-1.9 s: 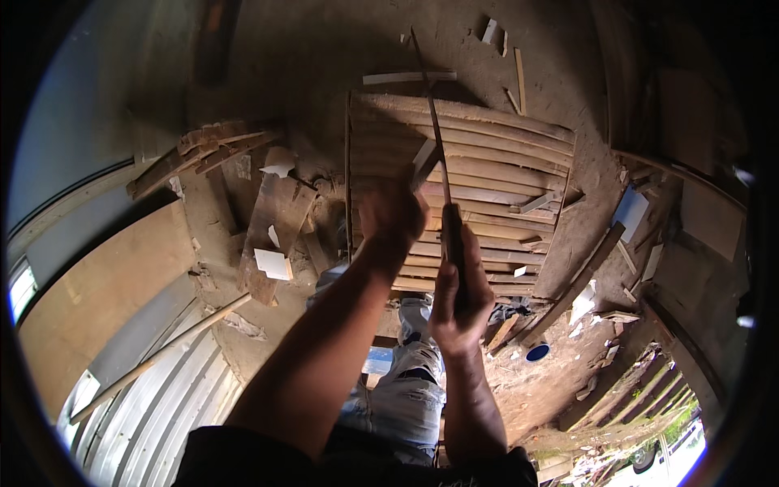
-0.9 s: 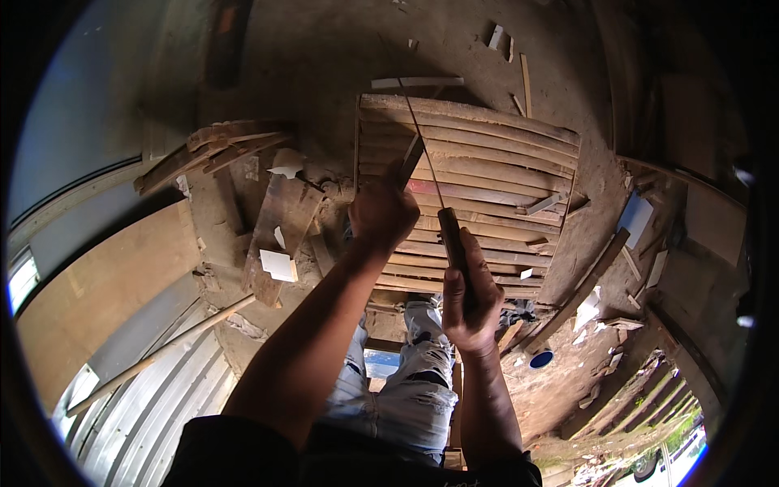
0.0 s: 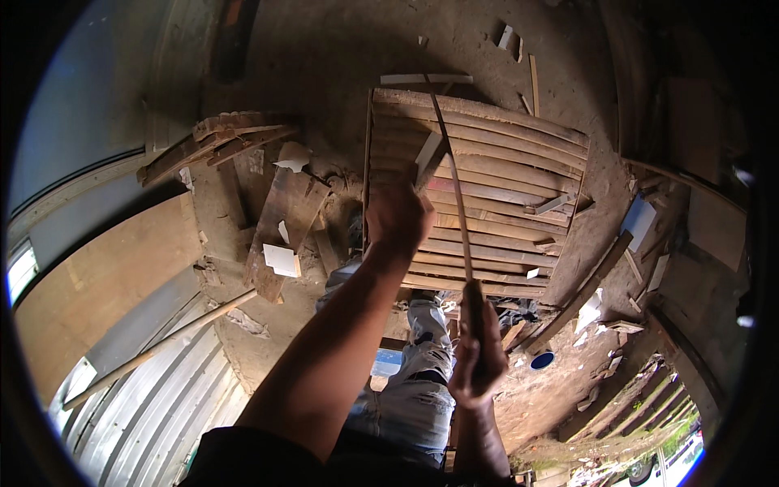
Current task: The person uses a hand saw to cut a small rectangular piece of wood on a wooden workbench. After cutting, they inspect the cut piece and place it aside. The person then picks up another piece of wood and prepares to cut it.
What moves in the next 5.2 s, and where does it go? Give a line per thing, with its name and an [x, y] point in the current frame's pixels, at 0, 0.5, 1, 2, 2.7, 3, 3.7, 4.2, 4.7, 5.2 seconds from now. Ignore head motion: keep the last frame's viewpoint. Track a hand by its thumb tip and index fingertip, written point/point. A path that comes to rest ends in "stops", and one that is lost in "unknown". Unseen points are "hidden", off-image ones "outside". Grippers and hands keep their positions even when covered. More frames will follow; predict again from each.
hand saw with dark handle: [464, 225] [476, 280] [473, 267] [459, 187] [457, 241] [456, 185] [448, 166] [454, 195] [461, 254] [453, 261]
right hand: [472, 335]/[489, 294] [489, 410]/[506, 374] [483, 388]/[506, 345] [470, 288]/[485, 251] [467, 343]/[483, 305] [473, 287]/[478, 250] [463, 261]/[467, 230] [468, 283]/[477, 246] [472, 359]/[481, 322] [461, 376]/[474, 344]

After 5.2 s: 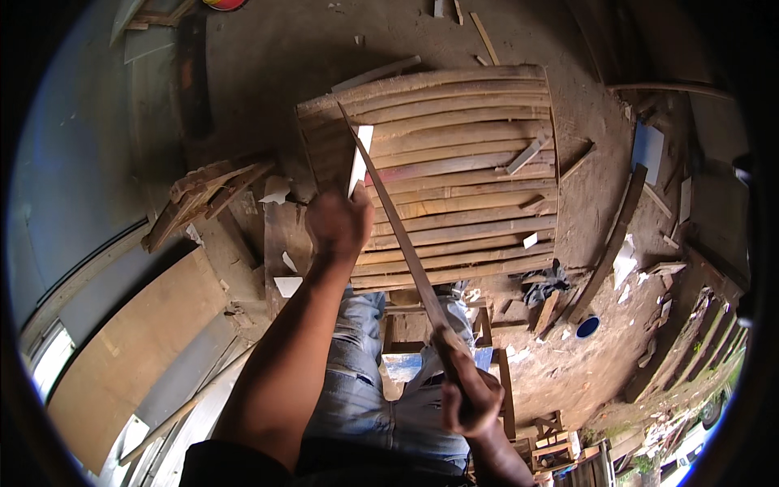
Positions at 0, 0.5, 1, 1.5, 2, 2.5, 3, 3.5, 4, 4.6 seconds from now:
hand saw with dark handle: [410, 256] [384, 205] [375, 164] [382, 161] [362, 163] [355, 155] [362, 162] [419, 244] [409, 239] [369, 154]
left hand: [357, 184]/[349, 178] [362, 188]/[356, 179] [363, 187]/[356, 191] [366, 189]/[362, 184] [354, 182]/[349, 165] [361, 180]/[357, 173] [360, 184]/[353, 172] [360, 178]/[353, 173] [360, 185]/[354, 170] [367, 188]/[364, 173]
right hand: [449, 380]/[452, 344] [406, 320]/[416, 277] [404, 267]/[410, 226] [411, 267]/[415, 229] [389, 239]/[392, 201] [388, 240]/[393, 192] [397, 238]/[397, 192] [467, 362]/[472, 320] [466, 361]/[466, 310] [409, 242]/[414, 195]

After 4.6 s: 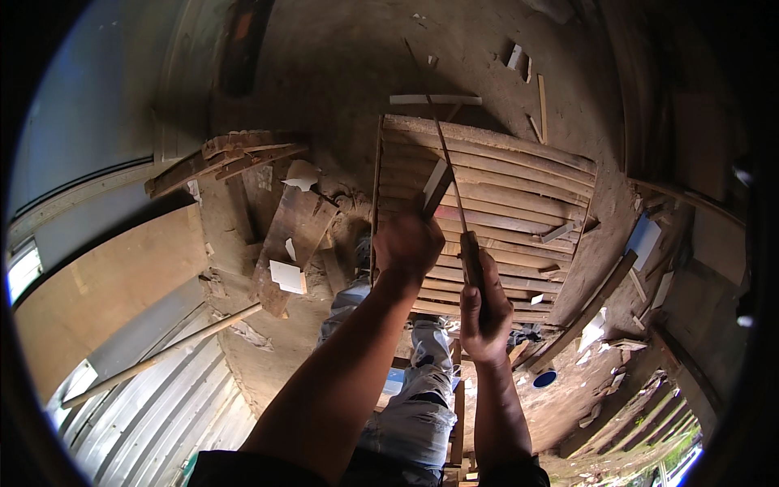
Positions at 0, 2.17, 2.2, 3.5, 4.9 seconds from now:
hand saw with dark handle: [458, 197] [476, 295] [471, 292] [470, 242] [447, 194]
left hand: [425, 216]/[423, 201] [419, 214]/[409, 212] [418, 214]/[408, 211] [422, 218]/[418, 198] [417, 209]/[409, 201]
right hand: [471, 284]/[485, 246] [488, 415]/[503, 380] [487, 412]/[502, 378] [481, 332]/[492, 291] [453, 294]/[461, 259]

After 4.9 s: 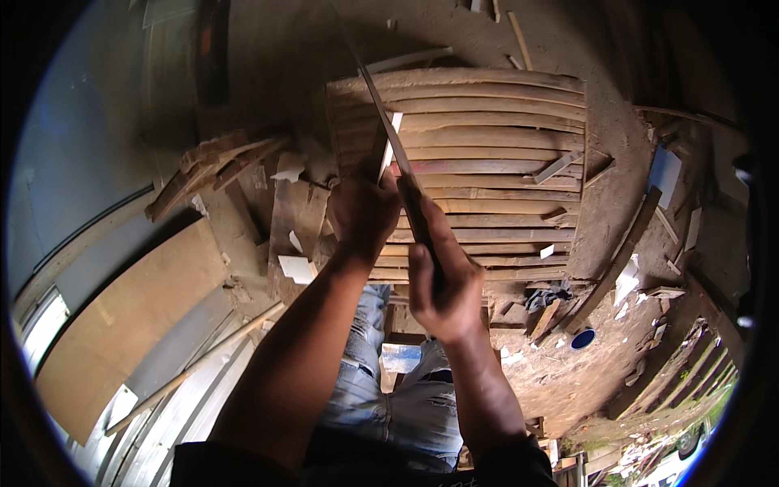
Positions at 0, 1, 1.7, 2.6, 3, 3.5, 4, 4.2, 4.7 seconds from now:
hand saw with dark handle: [397, 146] [435, 229] [421, 181] [430, 235] [402, 140] [422, 176] [447, 248] [403, 143] [423, 182]
right hand: [427, 258]/[430, 216] [462, 335]/[467, 290] [445, 272]/[448, 227] [450, 361]/[459, 324] [433, 240]/[434, 200] [449, 264]/[450, 226] [473, 356]/[480, 318] [427, 237]/[434, 194] [448, 278]/[451, 239]

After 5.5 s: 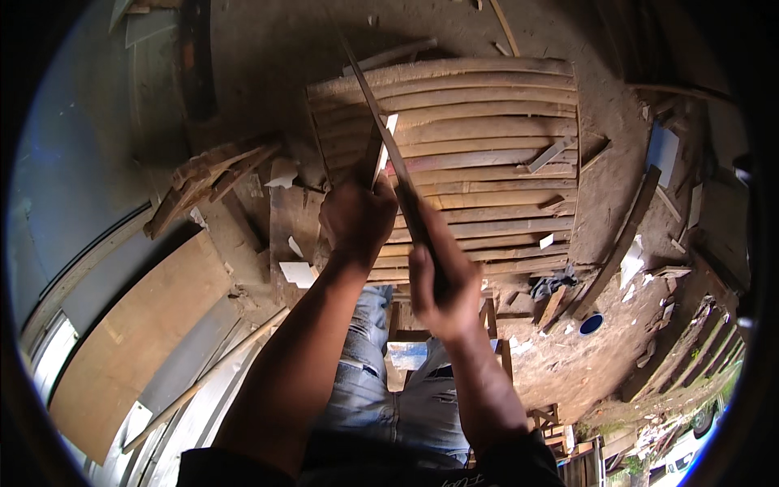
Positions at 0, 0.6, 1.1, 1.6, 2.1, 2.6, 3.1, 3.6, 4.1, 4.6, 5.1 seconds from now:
hand saw with dark handle: [396, 156] [398, 154] [397, 158] [437, 229] [451, 266] [435, 239] [409, 163] [361, 116] [384, 143] [406, 199] [419, 224]
narrow wood piece with white face: [379, 151] [379, 151] [378, 148] [380, 151] [391, 153] [385, 153] [388, 150] [351, 117] [367, 125] stops
left hand: [377, 178]/[368, 171] [381, 179]/[375, 171] [381, 177]/[371, 180] [381, 178]/[373, 175] [386, 180]/[381, 169] [384, 174]/[379, 173] [388, 174]/[382, 168] [355, 142]/[352, 144] [364, 152]/[361, 141] [362, 153]/[356, 135] [361, 153]/[354, 152]
right hand: [418, 262]/[423, 221] [420, 265]/[426, 222] [426, 246]/[434, 202] [467, 332]/[473, 287] [472, 389]/[485, 342] [460, 364]/[471, 321] [434, 243]/[443, 199] [397, 197]/[398, 148] [411, 234]/[420, 188] [456, 355]/[460, 293] [460, 383]/[468, 328]

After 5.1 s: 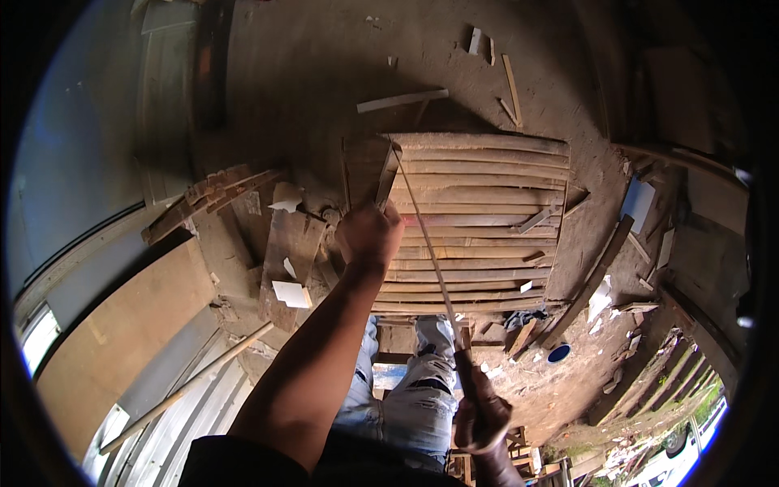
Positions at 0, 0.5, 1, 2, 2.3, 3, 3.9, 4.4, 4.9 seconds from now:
hand saw with dark handle: [441, 278] [428, 267] [415, 223] [412, 186] [427, 262] [433, 270] [400, 177] [397, 163] [424, 217]
right hand: [465, 395]/[476, 355] [450, 373]/[459, 330] [436, 310]/[442, 270] [440, 252]/[435, 218] [453, 365]/[456, 328] [463, 374]/[468, 340] [417, 261]/[422, 224] [419, 230]/[418, 195] [447, 293]/[450, 251]

